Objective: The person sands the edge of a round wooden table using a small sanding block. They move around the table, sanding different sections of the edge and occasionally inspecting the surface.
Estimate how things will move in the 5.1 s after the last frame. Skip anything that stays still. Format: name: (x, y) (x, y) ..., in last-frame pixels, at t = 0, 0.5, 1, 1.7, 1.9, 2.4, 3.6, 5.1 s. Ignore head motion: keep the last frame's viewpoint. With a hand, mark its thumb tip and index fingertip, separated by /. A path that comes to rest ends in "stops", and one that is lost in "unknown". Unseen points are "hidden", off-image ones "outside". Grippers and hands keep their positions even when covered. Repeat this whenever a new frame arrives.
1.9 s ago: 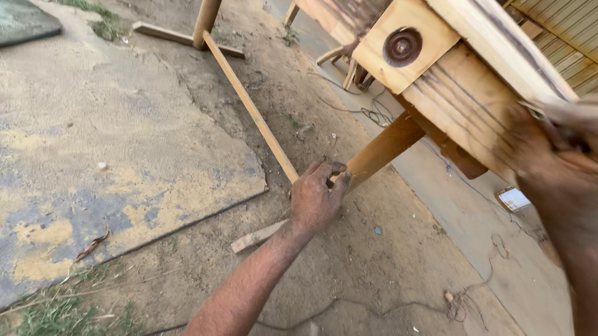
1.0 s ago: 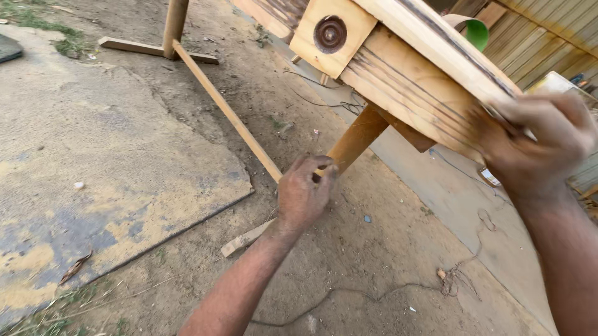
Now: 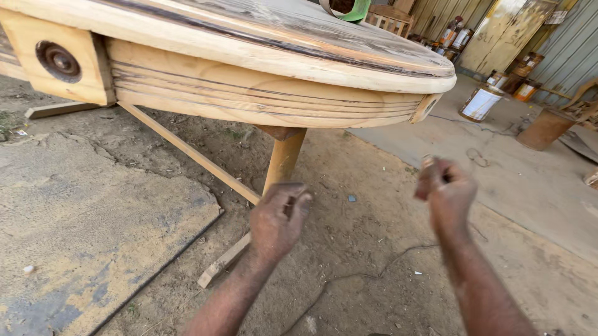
folded sandpaper piece: (426, 179) (332, 178) (380, 103) hidden hidden hidden hidden hidden
left hand: (307, 193)/(301, 190) (327, 205)/(319, 174) (363, 128)/(388, 116) (348, 117)/(350, 114) (365, 114)/(386, 110) (371, 121)/(391, 110) (393, 110)/(414, 107) (388, 111)/(397, 110)
right hand: (428, 156)/(422, 162) (374, 203)/(337, 167) (401, 181)/(365, 161) (383, 188)/(352, 176) (365, 189)/(334, 179) (370, 191)/(337, 183) (358, 204)/(319, 196) (381, 195)/(347, 187)

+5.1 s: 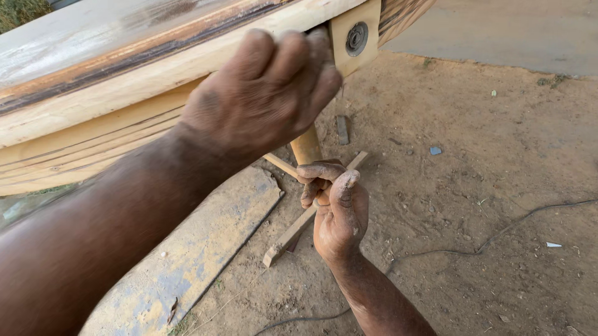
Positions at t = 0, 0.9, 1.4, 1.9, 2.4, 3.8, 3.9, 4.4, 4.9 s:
left hand: (302, 53)/(310, 46) (34, 177)/(19, 172) (232, 106)/(260, 94) (169, 167)/(172, 139) (175, 159)/(202, 142) (217, 122)/(247, 115) (111, 159)/(151, 149) (202, 157)/(212, 106) (339, 126)/(361, 35)
right hand: (356, 177)/(310, 173) (400, 161)/(347, 159) (377, 168)/(327, 166) (403, 149)/(354, 148) (402, 149)/(351, 147) (380, 148)/(331, 150) (395, 145)/(346, 146) (388, 146)/(339, 146) (369, 148)/(324, 148)

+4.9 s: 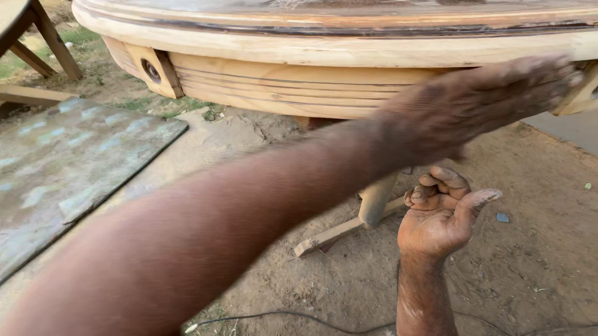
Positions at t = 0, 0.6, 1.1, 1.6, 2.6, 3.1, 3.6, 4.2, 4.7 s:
folded sandpaper piece: hidden hidden hidden hidden (208, 69) (188, 73) (264, 285) hidden hidden
left hand: (479, 169)/(581, 97) (520, 129)/(571, 89) (426, 148)/(471, 118) (302, 138)/(329, 124) (215, 97)/(219, 69) (193, 69)/(182, 79) (267, 259)/(269, 248) outside (266, 330)/(266, 329)
right hand: (496, 202)/(439, 181) (519, 205)/(455, 185) (550, 214)/(482, 187) (574, 225)/(509, 195) (547, 200)/(482, 180) (534, 194)/(467, 177) (258, 256)/(254, 258) outside outside

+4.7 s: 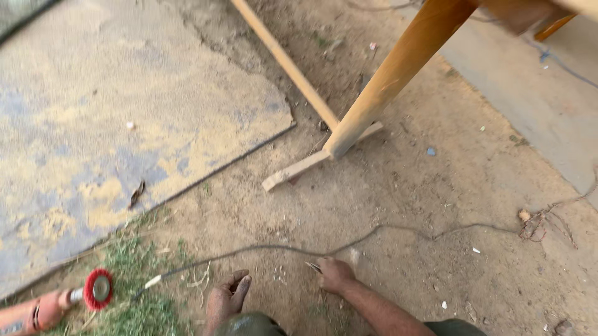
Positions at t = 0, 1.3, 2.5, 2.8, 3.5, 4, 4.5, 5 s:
folded sandpaper piece: hidden (341, 183) (318, 141) (315, 144) (312, 136) (320, 124) (327, 125) (329, 121)
flat metal scraper blade: (315, 268) (297, 47) outside (272, 1) outside outside outside outside
left hand: (254, 267)/(250, 265) (311, 77)/(313, 76) (294, 24)/(286, 32) (290, 37)/(292, 59) (284, 33)/(287, 53) outside/(297, 30) outside/(301, 26) (293, 15)/(290, 26)
right hand: (318, 275)/(318, 269) (315, 175)/(323, 126) (281, 123)/(278, 106) (282, 127)/(281, 107) (276, 122)/(279, 99) (277, 109)/(283, 89) (291, 108)/(289, 91) (294, 110)/(291, 93)

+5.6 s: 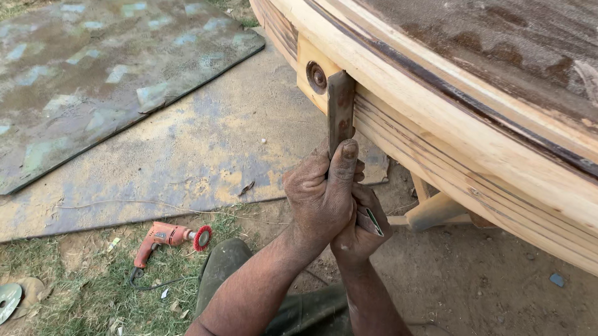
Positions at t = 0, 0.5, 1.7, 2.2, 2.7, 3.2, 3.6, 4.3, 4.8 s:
folded sandpaper piece: (370, 221) (375, 219) (367, 217) (371, 210) (366, 214) (357, 214) (347, 220) (354, 117) (357, 114)
flat metal scraper blade: (340, 126) (344, 119) (339, 132) (345, 122) (341, 129) (337, 136) (318, 163) (263, 239) (258, 236)
left hand: (350, 151)/(357, 166) (350, 149)/(359, 152) (353, 152)/(355, 167) (352, 149)/(357, 169) (350, 150)/(353, 164) (350, 144)/(352, 151) (322, 179)/(326, 173) (269, 231)/(272, 244) (264, 231)/(268, 248)
right hand: (340, 197)/(347, 183) (346, 194)/(347, 187) (341, 195)/(345, 184) (341, 190)/(345, 180) (330, 197)/(340, 186) (327, 187)/(335, 178) (339, 208)/(341, 192) (341, 117)/(364, 106) (352, 107)/(362, 104)

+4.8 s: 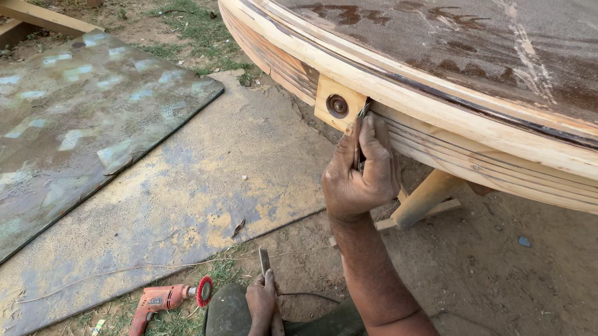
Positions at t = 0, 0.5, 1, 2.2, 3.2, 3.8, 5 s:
folded sandpaper piece: (361, 126) (362, 128) (356, 146) (363, 128) (350, 148) (354, 144) (354, 145)
right hand: (355, 122)/(363, 117) (361, 123)/(370, 122) (354, 123)/(363, 123) (357, 124)/(361, 127) (348, 129)/(354, 131) (348, 138)/(352, 139) (350, 119)/(354, 123)

